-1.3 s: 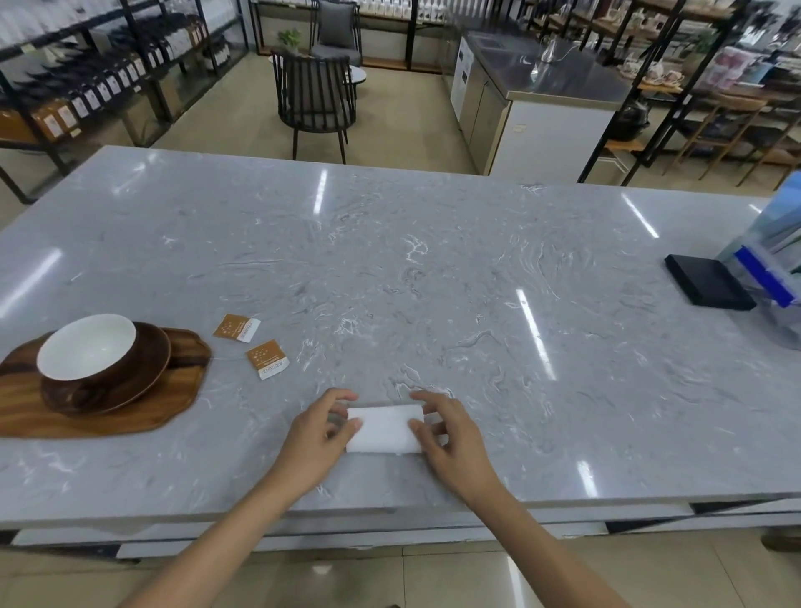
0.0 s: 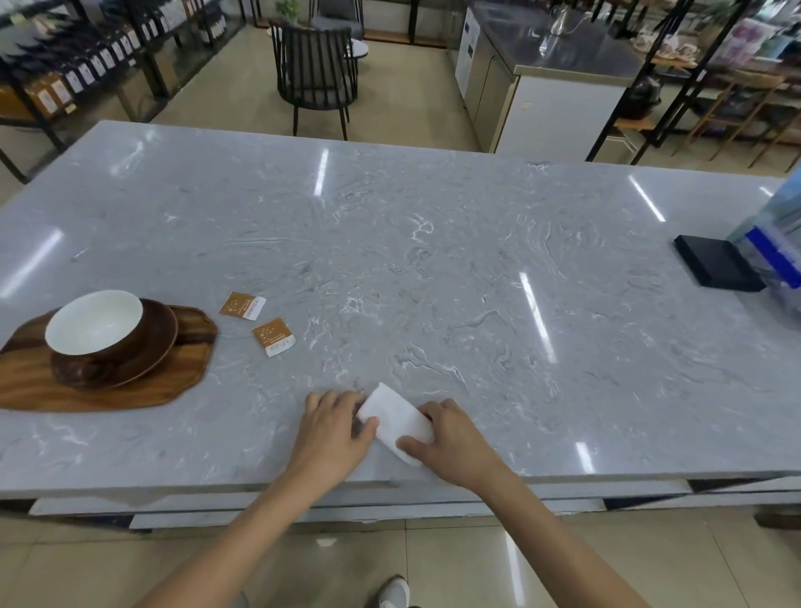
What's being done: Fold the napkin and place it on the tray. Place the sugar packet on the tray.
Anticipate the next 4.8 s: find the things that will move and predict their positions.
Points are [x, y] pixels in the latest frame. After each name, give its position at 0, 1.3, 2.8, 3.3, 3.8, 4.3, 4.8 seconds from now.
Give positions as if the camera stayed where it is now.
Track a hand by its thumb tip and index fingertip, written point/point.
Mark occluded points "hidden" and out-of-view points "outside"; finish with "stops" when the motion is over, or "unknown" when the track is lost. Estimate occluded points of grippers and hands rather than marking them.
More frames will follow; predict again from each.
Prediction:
white folded napkin: [397, 422] [101, 445] outside [18, 358] [34, 353] [30, 345] [31, 347]
left hand: [375, 418]/[363, 399] [42, 440]/[59, 417] outside [15, 336]/[27, 309] [19, 341]/[56, 312] [16, 333]/[52, 308] outside/[16, 277]
right hand: [402, 442]/[417, 416] [97, 458]/[103, 451] outside outside outside outside outside/[7, 331]

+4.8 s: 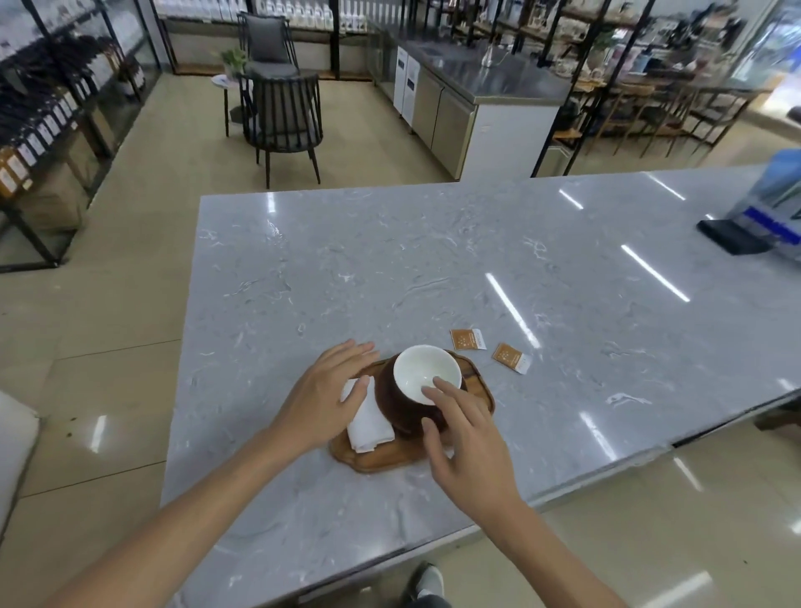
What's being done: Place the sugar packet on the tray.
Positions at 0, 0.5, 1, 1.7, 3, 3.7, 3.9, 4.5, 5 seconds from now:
orange and white sugar packet: [468, 338] [468, 338] [468, 338] [493, 343] [509, 351] [520, 366] [516, 370] [481, 382] [481, 384]
orange and white sugar packet: [512, 359] [512, 359] [512, 359] [512, 359] [523, 355] [535, 374] [529, 378] [485, 385] [486, 387]
left hand: [363, 377]/[376, 350] [456, 333]/[460, 318] [459, 332]/[455, 318] [493, 342]/[489, 333] [510, 359]/[513, 354] [540, 374]/[530, 360] [526, 376]/[515, 361] [505, 414]/[499, 401] [504, 417]/[486, 405]
right hand: [429, 424]/[425, 394] [514, 355]/[510, 346] [467, 341]/[472, 330] [496, 347]/[489, 323] [527, 353]/[524, 355] [527, 368]/[516, 357] [522, 356]/[516, 362] [474, 366]/[476, 370] [482, 365]/[481, 367]

